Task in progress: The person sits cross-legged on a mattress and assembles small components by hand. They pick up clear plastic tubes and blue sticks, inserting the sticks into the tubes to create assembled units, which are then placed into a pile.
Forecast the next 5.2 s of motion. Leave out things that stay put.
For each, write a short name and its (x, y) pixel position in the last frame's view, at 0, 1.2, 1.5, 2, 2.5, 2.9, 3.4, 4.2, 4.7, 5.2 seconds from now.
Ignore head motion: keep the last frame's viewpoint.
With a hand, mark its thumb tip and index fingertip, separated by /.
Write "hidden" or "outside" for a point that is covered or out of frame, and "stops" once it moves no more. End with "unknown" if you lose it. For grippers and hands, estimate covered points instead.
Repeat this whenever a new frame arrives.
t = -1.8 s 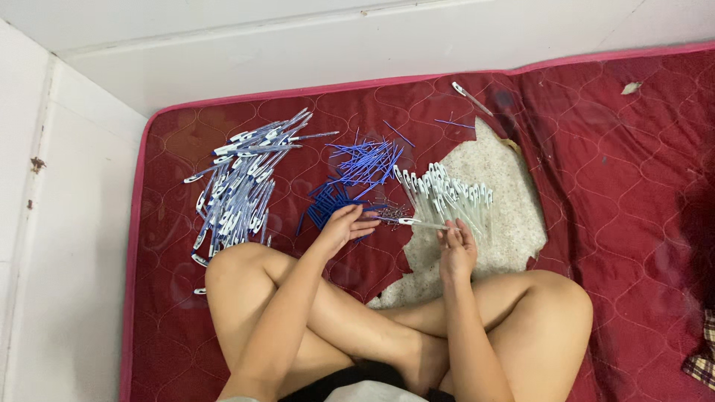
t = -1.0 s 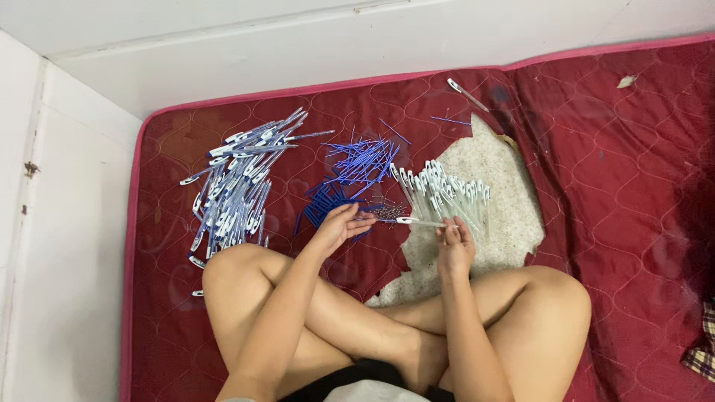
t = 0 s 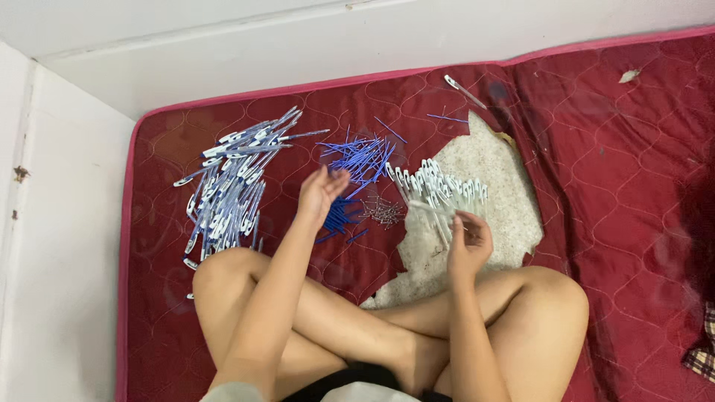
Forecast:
clear pen barrel with white clip: (436, 209) (450, 216) (457, 221) (472, 232) (472, 232) (472, 232) (472, 232) (472, 232) (472, 232) hidden
clear pen barrel with white clip: hidden hidden hidden (389, 243) (384, 228) (383, 230) (391, 224) (414, 221) (409, 223) (455, 206)
blue ink refill: hidden hidden hidden hidden hidden hidden (354, 219) (366, 213) (359, 213) (341, 173)
left hand: (324, 164)/(333, 171) (258, 244)/(247, 229) (258, 239)/(247, 225) (378, 246)/(380, 242) (356, 218)/(353, 240) (360, 218)/(359, 236) (319, 201)/(332, 205) (332, 197)/(343, 205) (332, 194)/(342, 205) (317, 158)/(328, 164)
right hand: (456, 217)/(462, 214) (455, 227)/(462, 221) (451, 230)/(465, 219) (394, 232)/(392, 225) (407, 225)/(408, 222) (405, 228)/(411, 222) (411, 225)/(423, 216) (434, 220)/(446, 215) (417, 224)/(428, 215) (471, 210)/(484, 209)

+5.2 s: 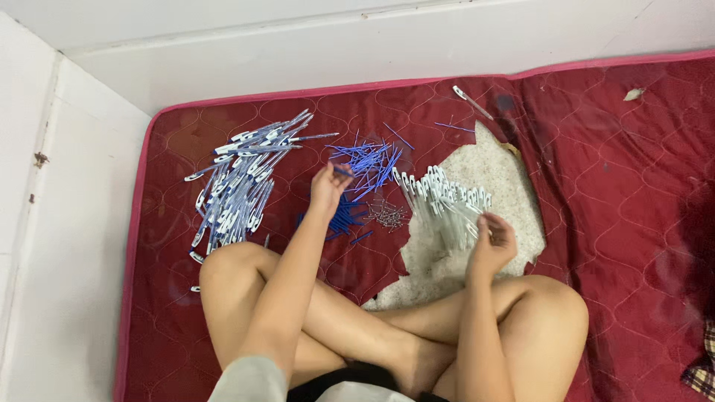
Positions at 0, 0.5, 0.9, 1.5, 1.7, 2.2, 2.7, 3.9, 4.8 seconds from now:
clear pen barrel with white clip: (464, 211) (474, 211) (481, 214) hidden hidden hidden hidden hidden hidden
clear pen barrel with white clip: hidden hidden hidden (362, 240) (375, 259) (405, 230) (390, 224) (421, 230) (420, 215)
left hand: (329, 158)/(340, 165) (323, 200)/(296, 186) (277, 235)/(261, 219) (348, 222)/(350, 222) (379, 235)/(381, 232) (382, 234)/(381, 248) (366, 219)/(362, 237) (333, 211)/(337, 225) (365, 226)/(362, 228)
right hand: (479, 215)/(492, 214) (477, 216)/(493, 216) (479, 220)/(490, 220) (395, 230)/(399, 234) (376, 252)/(377, 248) (425, 221)/(423, 222) (405, 222)/(401, 218) (426, 224)/(420, 224) (408, 221)/(406, 221)

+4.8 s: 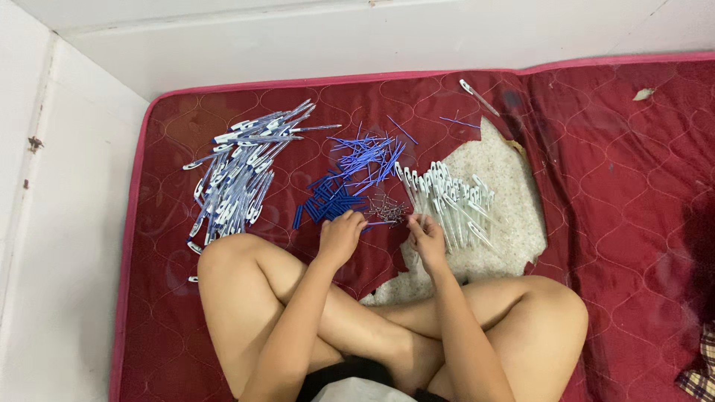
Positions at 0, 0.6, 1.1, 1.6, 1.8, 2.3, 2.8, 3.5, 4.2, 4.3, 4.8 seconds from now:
clear pen barrel with white clip: (423, 212) (414, 205) (482, 204) (478, 217) (481, 219) (494, 217) (499, 212) stops
blue ink refill: (380, 223) (367, 186) (358, 157) hidden hidden hidden hidden hidden hidden hidden hidden
clear pen barrel with white clip: hidden hidden hidden hidden hidden hidden (379, 240) (395, 236) (389, 232) (390, 232) (395, 228)
left hand: (367, 222)/(364, 223) (358, 191)/(348, 192) (342, 177)/(345, 174) (261, 212)/(256, 209) (255, 206)/(252, 204) (255, 204)/(249, 201) (382, 244)/(376, 234) (373, 222)/(370, 232) (372, 213)/(369, 226) (373, 216)/(366, 229) (367, 213)/(364, 226)
right hand: (411, 218)/(409, 218) (415, 213)/(403, 217) (482, 215)/(490, 210) (481, 228)/(487, 217) (486, 234)/(489, 222) (490, 229)/(503, 216) (385, 243)/(386, 245) (400, 240)/(398, 235) (397, 235)/(392, 234) (400, 234)/(394, 233) (401, 234)/(398, 226)

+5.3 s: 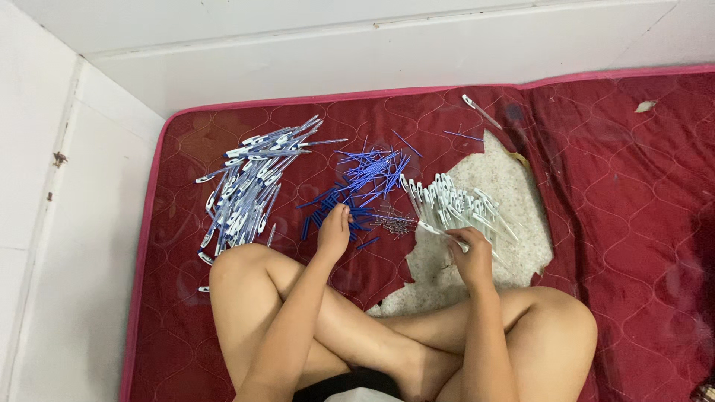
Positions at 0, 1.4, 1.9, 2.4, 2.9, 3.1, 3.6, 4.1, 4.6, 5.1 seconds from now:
clear pen barrel with white clip: (442, 233) (474, 218) (469, 223) (472, 225) hidden hidden hidden hidden hidden hidden
blue ink refill: (385, 217) (359, 162) hidden hidden hidden hidden hidden hidden hidden hidden
clear pen barrel with white clip: hidden hidden hidden hidden (387, 252) (392, 254) (410, 236) (388, 231) (398, 234) (401, 235)
left hand: (347, 208)/(351, 213) (334, 158)/(330, 170) (317, 216)/(303, 205) (267, 218)/(264, 219) (386, 258)/(386, 248) (395, 262)/(385, 251) (381, 239)/(384, 240) (361, 219)/(363, 228) (374, 232)/(374, 239) (377, 231)/(374, 247)
right hand: (448, 239)/(446, 231) (478, 231)/(480, 218) (472, 234)/(477, 219) (471, 239)/(480, 222) (390, 247)/(393, 237) (397, 249)/(399, 247) (440, 230)/(439, 229) (412, 235)/(414, 233) (425, 227)/(423, 228) (432, 226)/(424, 227)

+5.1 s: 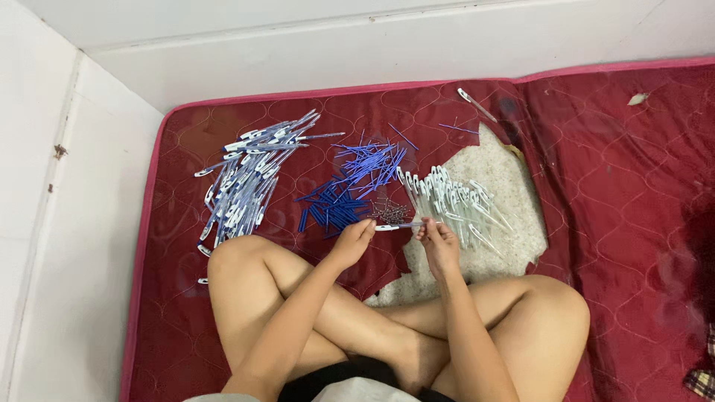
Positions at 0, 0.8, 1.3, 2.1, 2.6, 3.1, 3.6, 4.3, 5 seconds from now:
clear pen barrel with white clip: (400, 227) (413, 225) (440, 226) (435, 219) (475, 206) (476, 215) hidden hidden hidden
blue ink refill: hidden hidden (393, 227) (382, 211) (390, 216) (390, 216) (393, 218) hidden hidden
left hand: (375, 223)/(372, 239) (379, 220)/(377, 236) (374, 220)/(377, 231) (344, 208)/(347, 222) (333, 203)/(334, 215) (378, 221)/(377, 212) (375, 219)/(373, 218) (335, 176)/(326, 160) (261, 209)/(256, 203)
right hand: (430, 218)/(422, 219) (446, 218)/(439, 215) (471, 223)/(468, 226) (457, 218)/(462, 220) (480, 213)/(491, 211) (474, 222)/(479, 210) (423, 214)/(423, 206) (406, 220)/(409, 211) (420, 227)/(415, 219)

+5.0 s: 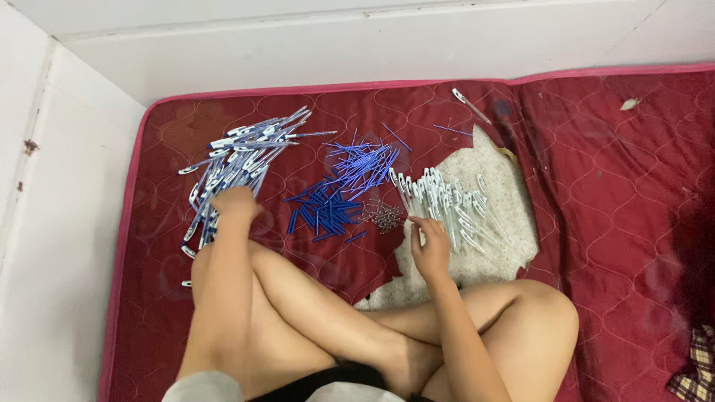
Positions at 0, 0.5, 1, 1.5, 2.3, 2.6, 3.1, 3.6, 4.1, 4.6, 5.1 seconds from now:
clear pen barrel with white clip: hidden (399, 236) (400, 232) (435, 223) (430, 224) (418, 225) (421, 224) (472, 216) (471, 224) (470, 226) hidden
blue ink refill: hidden hidden hidden (383, 217) (389, 209) (390, 212) (388, 211) (358, 169) hidden hidden hidden
left hand: (251, 206)/(245, 200) (385, 242)/(380, 227) (374, 223)/(373, 241) (341, 212)/(344, 219) (358, 217)/(360, 208) (378, 201)/(378, 203) (376, 208)/(376, 204) (353, 177)/(352, 176) (254, 213)/(250, 208) (236, 220)/(236, 223) (290, 214)/(289, 216)
right hand: (414, 228)/(409, 219) (424, 224)/(413, 233) (413, 226)/(405, 228) (453, 222)/(443, 223) (451, 223)/(441, 224) (431, 223)/(428, 225) (431, 220)/(429, 219) (473, 222)/(478, 215) (478, 232)/(473, 228) (470, 232)/(474, 223) (405, 248)/(405, 234)

